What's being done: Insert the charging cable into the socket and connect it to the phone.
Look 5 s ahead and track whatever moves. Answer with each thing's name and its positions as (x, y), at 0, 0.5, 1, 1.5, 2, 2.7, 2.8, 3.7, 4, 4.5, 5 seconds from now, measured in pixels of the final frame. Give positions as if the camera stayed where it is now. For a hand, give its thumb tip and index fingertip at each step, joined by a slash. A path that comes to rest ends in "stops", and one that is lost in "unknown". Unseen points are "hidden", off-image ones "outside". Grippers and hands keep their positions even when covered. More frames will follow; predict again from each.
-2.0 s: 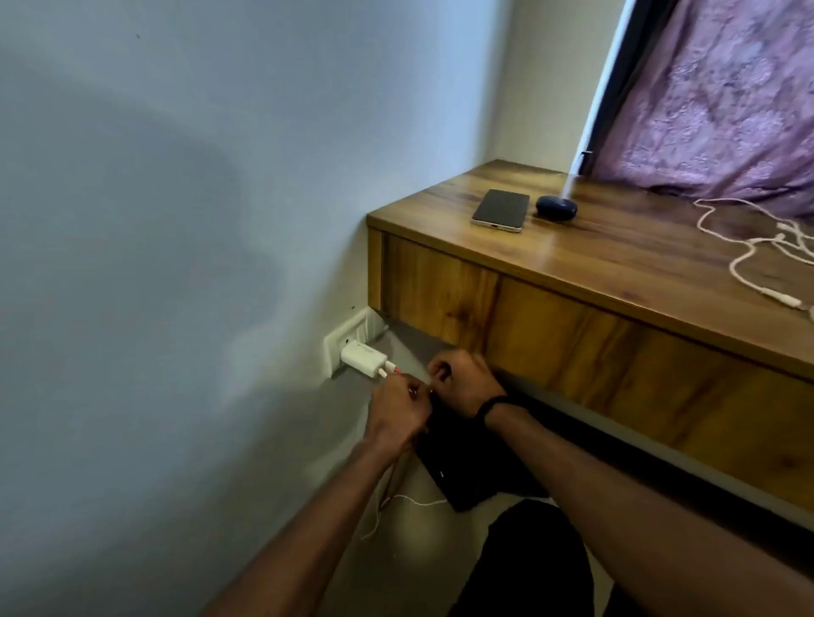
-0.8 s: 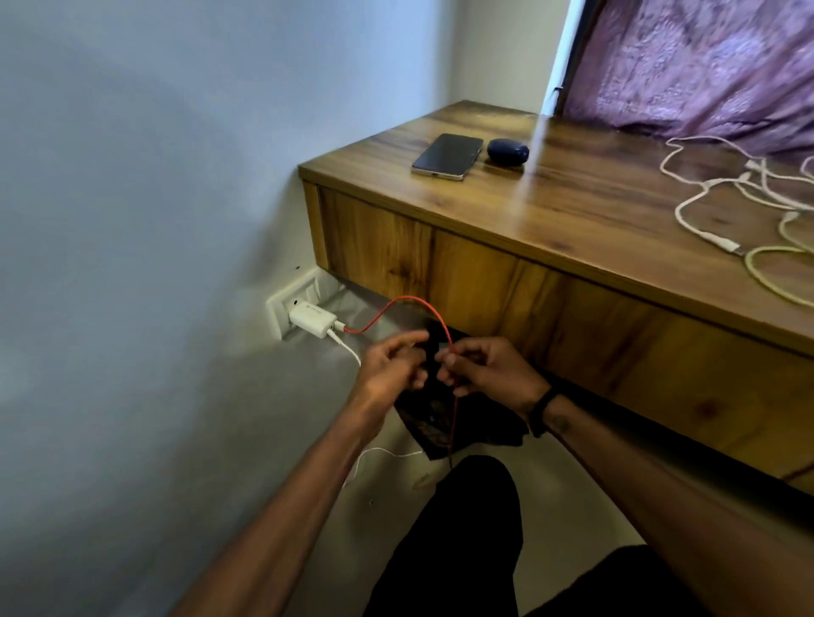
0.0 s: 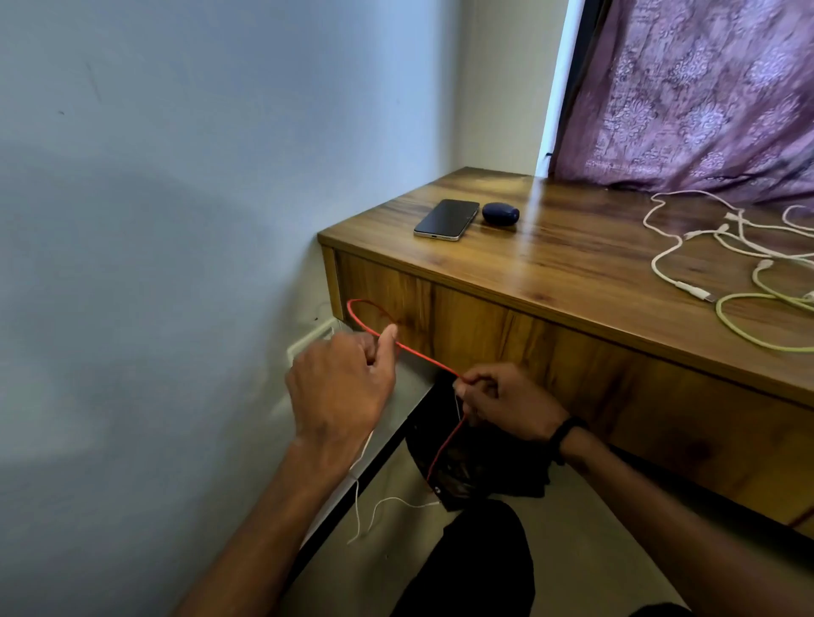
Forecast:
red charging cable: (426, 359) (395, 438) (353, 421) (392, 425) (377, 343) (371, 335) (381, 334) (394, 320) (401, 318) (404, 297) (399, 338)
black smartphone: (446, 219) (446, 219) (446, 219) (446, 219) (446, 219) (446, 219) (446, 219) (418, 169) (421, 170) (425, 162) (418, 183)
left hand: (394, 322)/(371, 380) (430, 305)/(401, 334) (438, 334)/(434, 331) (402, 298)/(419, 332) (344, 163)/(374, 181) (402, 224)/(407, 233) (402, 226)/(407, 238) (396, 195)/(408, 193) (399, 200)/(411, 201) (398, 193)/(411, 191) (403, 217)/(413, 216)
right hand: (460, 386)/(460, 400) (433, 388)/(401, 361) (431, 368)/(439, 337) (383, 367)/(364, 349) (373, 387)/(340, 367) (449, 241)/(422, 193) (446, 242)/(419, 197) (410, 192)/(411, 119) (411, 201)/(411, 113) (412, 191)/(420, 103) (413, 224)/(403, 121)

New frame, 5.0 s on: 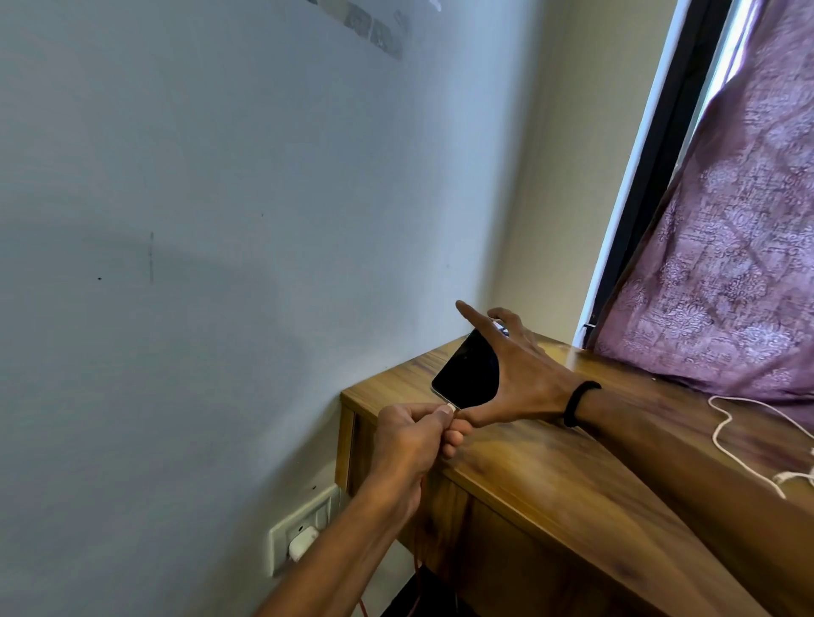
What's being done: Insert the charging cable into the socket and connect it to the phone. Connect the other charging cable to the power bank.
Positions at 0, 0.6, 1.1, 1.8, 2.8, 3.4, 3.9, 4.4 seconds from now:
white charging cable: outside outside outside outside outside outside outside (550, 534)
black smartphone: (469, 370) (476, 383) (476, 397) (484, 397) stops
left hand: (448, 408)/(459, 407) (418, 426)/(424, 427) outside outside outside outside (552, 503)/(558, 527) (559, 324)/(569, 339)
right hand: (458, 420)/(461, 303) (470, 421)/(464, 327) (463, 432)/(461, 344) outside outside outside outside (569, 573)/(566, 582)

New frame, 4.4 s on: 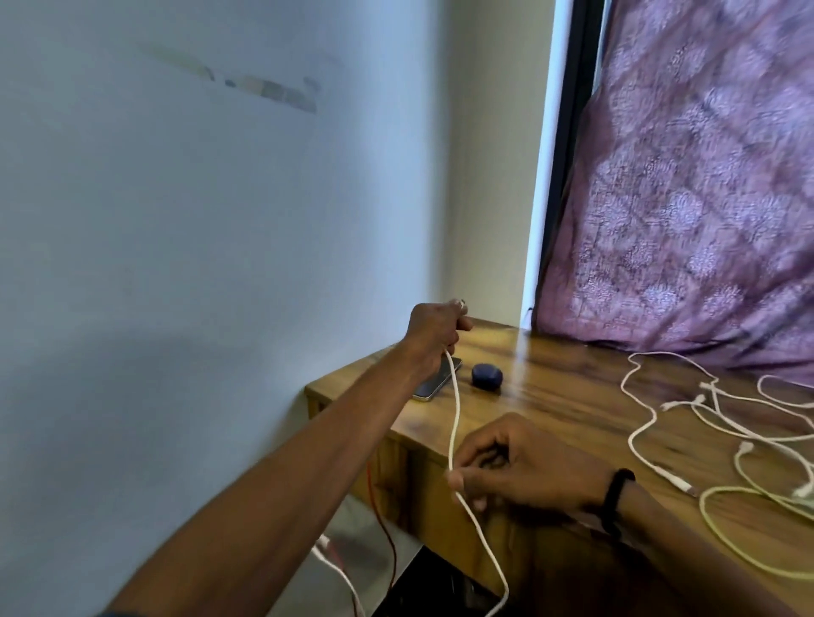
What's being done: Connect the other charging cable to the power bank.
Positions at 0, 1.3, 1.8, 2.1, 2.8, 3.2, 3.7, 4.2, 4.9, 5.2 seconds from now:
white charging cable: (453, 458) (442, 460) (442, 464) (440, 467) (436, 492) (450, 455) stops
dark blue oval charging case (power bank): (486, 377) (508, 364) (505, 366) (500, 360) (494, 373) (480, 384) stops
left hand: (458, 303)/(468, 313) (491, 362)/(500, 366) (488, 368)/(496, 372) (486, 367)/(493, 372) (482, 374)/(484, 385) (373, 392)/(380, 420) (273, 545)/(306, 492) (312, 492)/(312, 488) (444, 388)/(400, 374) (448, 388)/(410, 365)
right hand: (450, 472)/(453, 483) (512, 360)/(497, 348) (502, 372)/(495, 351) (498, 371)/(501, 347) (488, 377)/(490, 360) (472, 378)/(485, 364) (456, 368)/(460, 375) (471, 356)/(472, 374) (486, 350)/(484, 360) (489, 350)/(485, 359)

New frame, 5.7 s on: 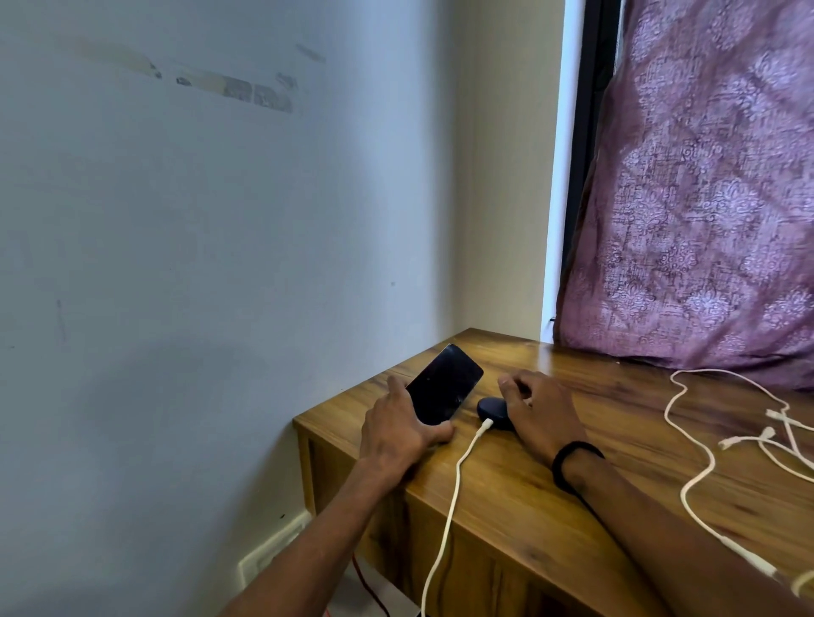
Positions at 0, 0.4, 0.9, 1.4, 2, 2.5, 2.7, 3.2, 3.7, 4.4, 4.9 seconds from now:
black smartphone: (441, 385) (455, 379) (458, 377) (460, 379) (462, 380) (460, 378) (461, 378) (461, 380) (460, 378) (460, 383) (425, 390)
left hand: (459, 423)/(412, 384) (464, 425)/(418, 380) (467, 427)/(418, 379) (473, 429)/(420, 379) (472, 429)/(425, 381) (472, 425)/(423, 379) (473, 425)/(423, 379) (473, 427)/(426, 383) (473, 426)/(426, 383) (473, 425)/(431, 385) (451, 418)/(401, 399)
right hand: (502, 376)/(497, 387) (496, 378)/(504, 356) (511, 377)/(507, 349) (500, 383)/(507, 349) (494, 390)/(507, 349) (487, 389)/(508, 344) (486, 392)/(508, 344) (485, 395)/(506, 348) (489, 393)/(509, 349) (479, 403)/(509, 351) (497, 386)/(512, 363)

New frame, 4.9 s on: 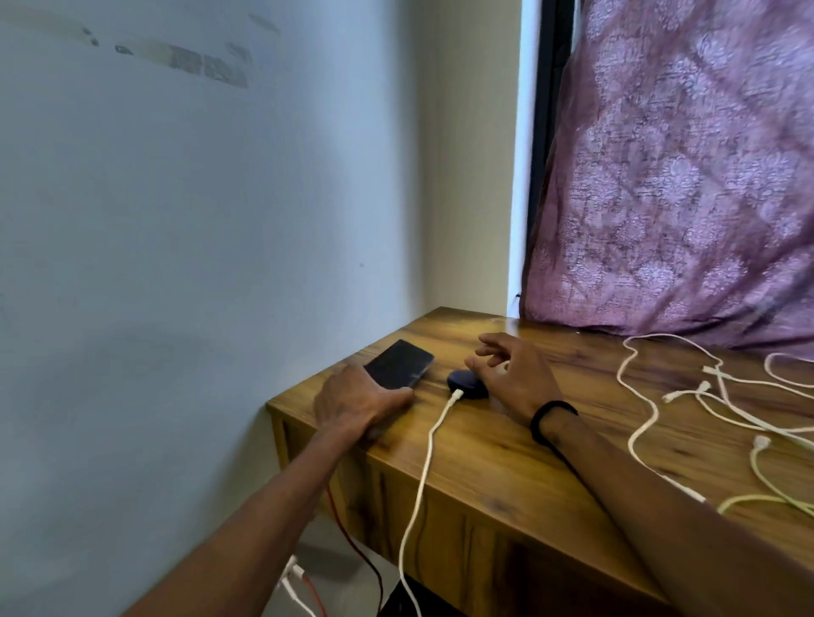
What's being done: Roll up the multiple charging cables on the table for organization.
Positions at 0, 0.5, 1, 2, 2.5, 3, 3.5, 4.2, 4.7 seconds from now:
thin white USB cable: (649, 403) (649, 403) (677, 397) (754, 369) (714, 370) (775, 351) (788, 341) (797, 341) outside
left hand: (422, 391)/(373, 377) (423, 391)/(357, 389) (649, 413)/(660, 406) (754, 385)/(737, 396) (676, 323)/(664, 366) (742, 371)/(724, 390) (758, 334)/(724, 360) (725, 361)/(719, 379) (812, 368)/(796, 363)
right hand: (465, 358)/(479, 335) (616, 406)/(622, 402) (679, 426)/(686, 441) (791, 317)/(754, 309) (696, 345)/(709, 391) (779, 312)/(752, 306) (766, 346)/(761, 372) outside/(801, 312) outside

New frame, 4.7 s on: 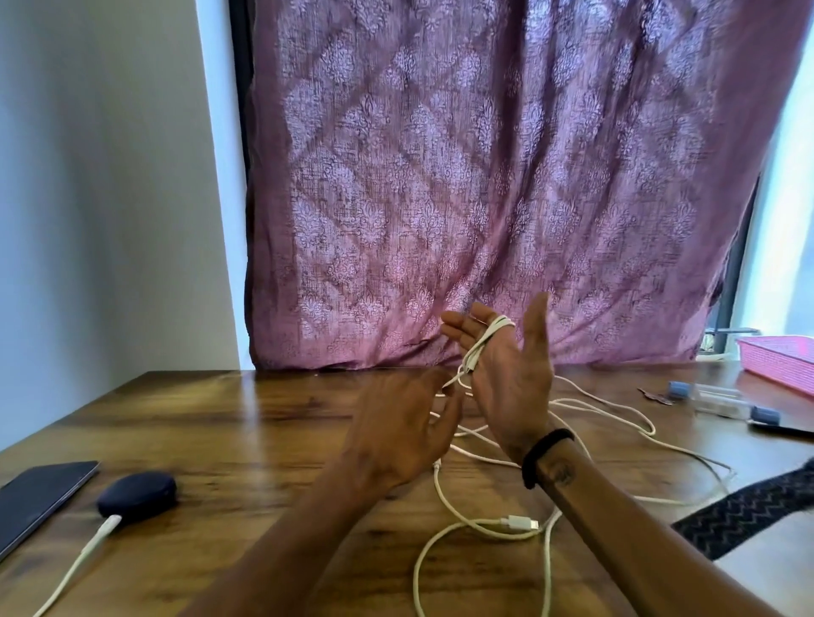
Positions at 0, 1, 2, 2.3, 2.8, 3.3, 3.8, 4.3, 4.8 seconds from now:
thin white USB cable: (481, 346) (461, 352) (440, 399) (458, 390) (458, 396) (460, 400) (432, 395) (422, 397) (417, 398)
left hand: (464, 387)/(457, 383) (422, 356)/(431, 390) (408, 355)/(402, 365) (435, 385)/(443, 377) (443, 398)/(453, 393) (439, 381)/(445, 388) (419, 375)/(415, 374) (409, 387)/(409, 380) (409, 381)/(417, 370)
right hand: (530, 301)/(459, 303) (552, 291)/(462, 330) (467, 324)/(468, 410) (470, 342)/(490, 391) (464, 361)/(486, 393) (468, 365)/(488, 397) (424, 385)/(411, 391) (430, 395)/(425, 406) (418, 407)/(408, 405)

